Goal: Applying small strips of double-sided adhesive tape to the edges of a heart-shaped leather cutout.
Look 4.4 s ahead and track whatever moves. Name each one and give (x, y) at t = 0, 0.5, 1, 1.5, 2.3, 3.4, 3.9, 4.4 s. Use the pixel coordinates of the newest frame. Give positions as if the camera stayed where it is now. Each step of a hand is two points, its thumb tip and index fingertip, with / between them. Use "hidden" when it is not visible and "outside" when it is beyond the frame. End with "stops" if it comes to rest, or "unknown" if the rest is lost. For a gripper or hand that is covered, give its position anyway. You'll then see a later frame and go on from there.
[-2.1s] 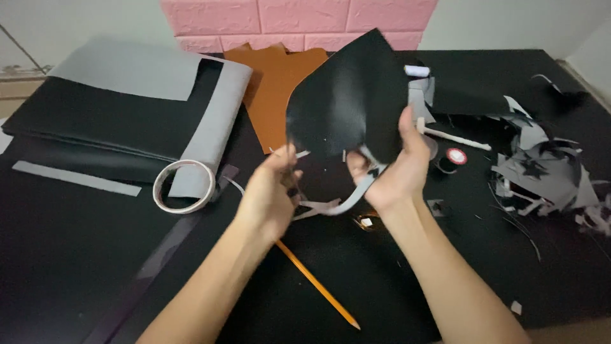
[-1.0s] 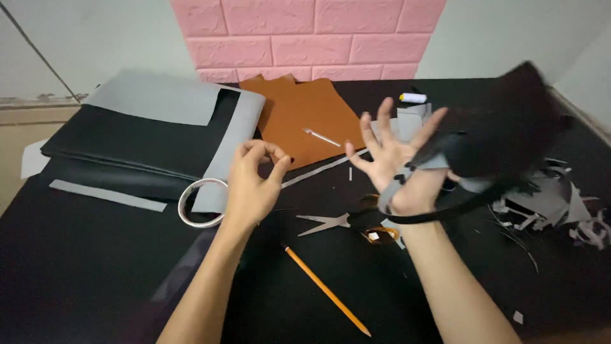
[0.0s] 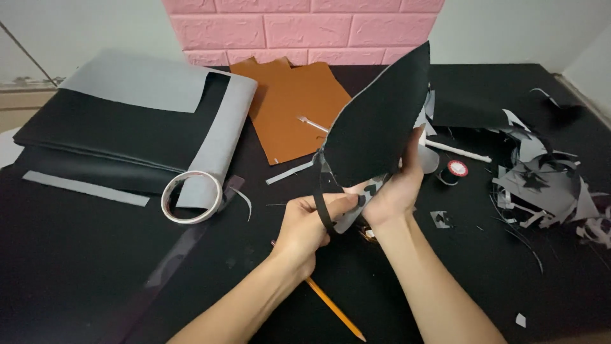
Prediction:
black heart-shaped leather piece with strap: (378, 124) (381, 120) (383, 121) (379, 130) (403, 136) (350, 142) (348, 133) (325, 130)
left hand: (360, 199)/(354, 206) (356, 202)/(360, 199) (354, 200)/(361, 205) (355, 199)/(365, 207) (354, 199)/(358, 206) (356, 206)/(355, 202) (351, 189)/(357, 197) (342, 191)/(341, 195)
right hand: (413, 121)/(386, 122) (420, 133)/(393, 111) (421, 133)/(387, 114) (418, 134)/(375, 117) (423, 152)/(388, 116) (402, 124)/(382, 126) (403, 118)/(373, 125) (377, 122)/(342, 126)

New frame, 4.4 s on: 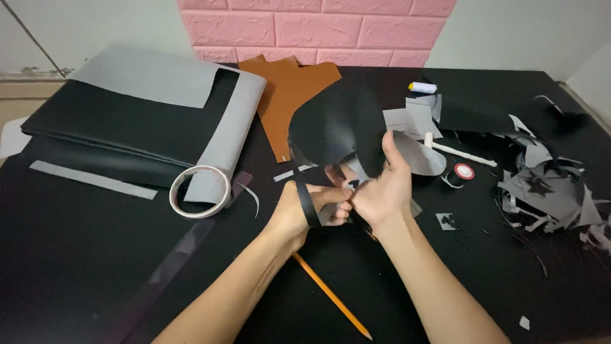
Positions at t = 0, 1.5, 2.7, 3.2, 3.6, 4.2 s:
black heart-shaped leather piece with strap: (336, 129) (304, 152) (329, 90) (328, 102) (312, 118) (319, 158)
left hand: (351, 190)/(349, 195) (292, 174)/(296, 160) (325, 198)/(330, 185) (333, 208)/(329, 187) (303, 193)/(309, 190) (314, 209)/(313, 190)
right hand: (389, 123)/(353, 126) (328, 164)/(345, 145) (387, 140)/(370, 129) (388, 140)/(367, 128) (367, 137)/(345, 131) (356, 162)/(371, 142)

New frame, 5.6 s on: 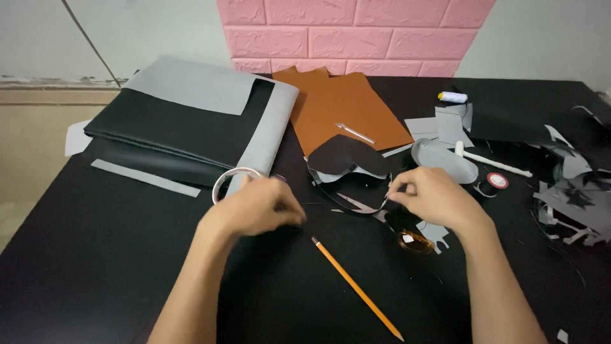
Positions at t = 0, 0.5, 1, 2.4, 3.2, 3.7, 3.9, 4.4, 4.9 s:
roll of white double-sided tape: (234, 183) (255, 178) (334, 189) (344, 181) (352, 179) (350, 186) (347, 188) (352, 182) (345, 201)
left hand: (296, 221)/(300, 218) (264, 190)/(259, 190) (335, 190)/(347, 188) (328, 197)/(343, 166) (343, 198)/(351, 185) (343, 201)/(351, 196) (335, 199)/(348, 193) (339, 193)/(346, 170) (347, 207)/(352, 166)
right hand: (398, 196)/(391, 195) (405, 159)/(404, 157) (349, 190)/(336, 171) (363, 171)/(354, 164) (346, 181)/(361, 152) (380, 167)/(357, 154) (378, 169)/(356, 156) (379, 169)/(361, 152) (353, 182)/(343, 175)

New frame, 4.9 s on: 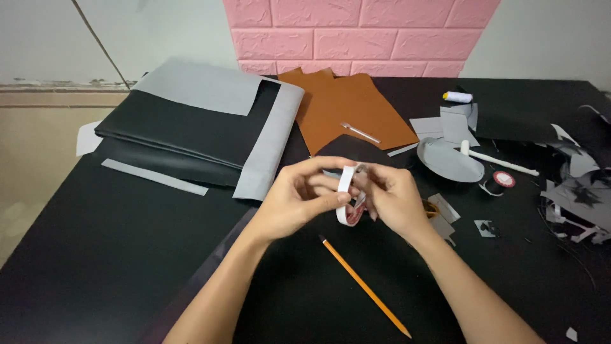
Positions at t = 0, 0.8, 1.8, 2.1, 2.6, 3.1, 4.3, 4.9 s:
roll of white double-sided tape: (351, 195) (334, 189) (324, 179) (323, 177) (323, 174) (302, 161) (310, 166) (320, 175)
scissors with amber handles: (428, 210) (428, 210) (473, 296) (457, 285) (457, 285) (457, 285) (457, 285) (467, 273)
left hand: (353, 202)/(358, 162) (340, 186)/(341, 160) (331, 180)/(325, 151) (330, 178)/(322, 148) (332, 175)/(322, 146) (312, 158)/(293, 131) (319, 169)/(308, 138) (328, 177)/(321, 145)
right hand: (359, 179)/(348, 172) (426, 236)/(403, 203) (473, 261)/(445, 244) (472, 252)/(456, 239) (424, 245)/(422, 249) (354, 236)/(342, 229) (497, 280)/(460, 252) (501, 284)/(465, 252)

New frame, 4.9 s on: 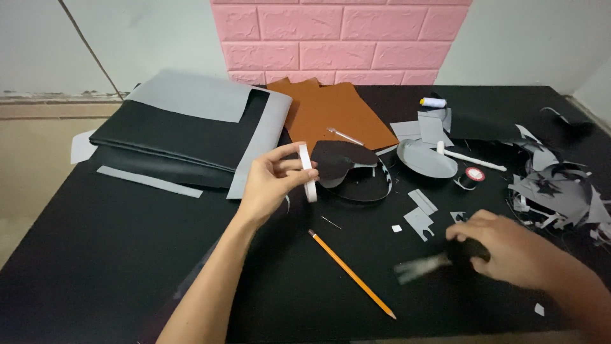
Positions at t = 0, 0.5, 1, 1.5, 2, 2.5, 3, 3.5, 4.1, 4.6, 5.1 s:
roll of white double-sided tape: (308, 173) (317, 190) (318, 201) (319, 201) (319, 201) (320, 203) (287, 172) (264, 170) (256, 171) (252, 174) (252, 174)
scissors with amber handles: (445, 259) (394, 192) (372, 187) (371, 187) (369, 188) (370, 190) (420, 230) (419, 221) stops
tiny grey-backed black leather cutout: (396, 228) (396, 228) (396, 228) (396, 228) (396, 228) (396, 228) hidden hidden hidden (332, 165) (333, 176)
small snippet of white tape: hidden hidden hidden hidden hidden hidden hidden hidden hidden (308, 161) (330, 175)
left hand: (315, 174)/(308, 146) (323, 195)/(328, 164) (325, 205)/(334, 174) (330, 207)/(334, 171) (331, 209)/(334, 171) (330, 210)/(334, 171) (283, 148)/(267, 117) (286, 171)/(265, 133) (265, 144)/(261, 133) (313, 162)/(309, 146) (328, 177)/(329, 171)
right hand: (476, 268)/(443, 242) (420, 215)/(396, 188) (392, 204)/(371, 182) (396, 202)/(375, 186) (393, 204)/(370, 185) (393, 204)/(370, 186) (449, 256)/(427, 224) (351, 229)/(351, 225) (306, 230)/(304, 229) (335, 169)/(332, 164) (333, 179)/(329, 172)

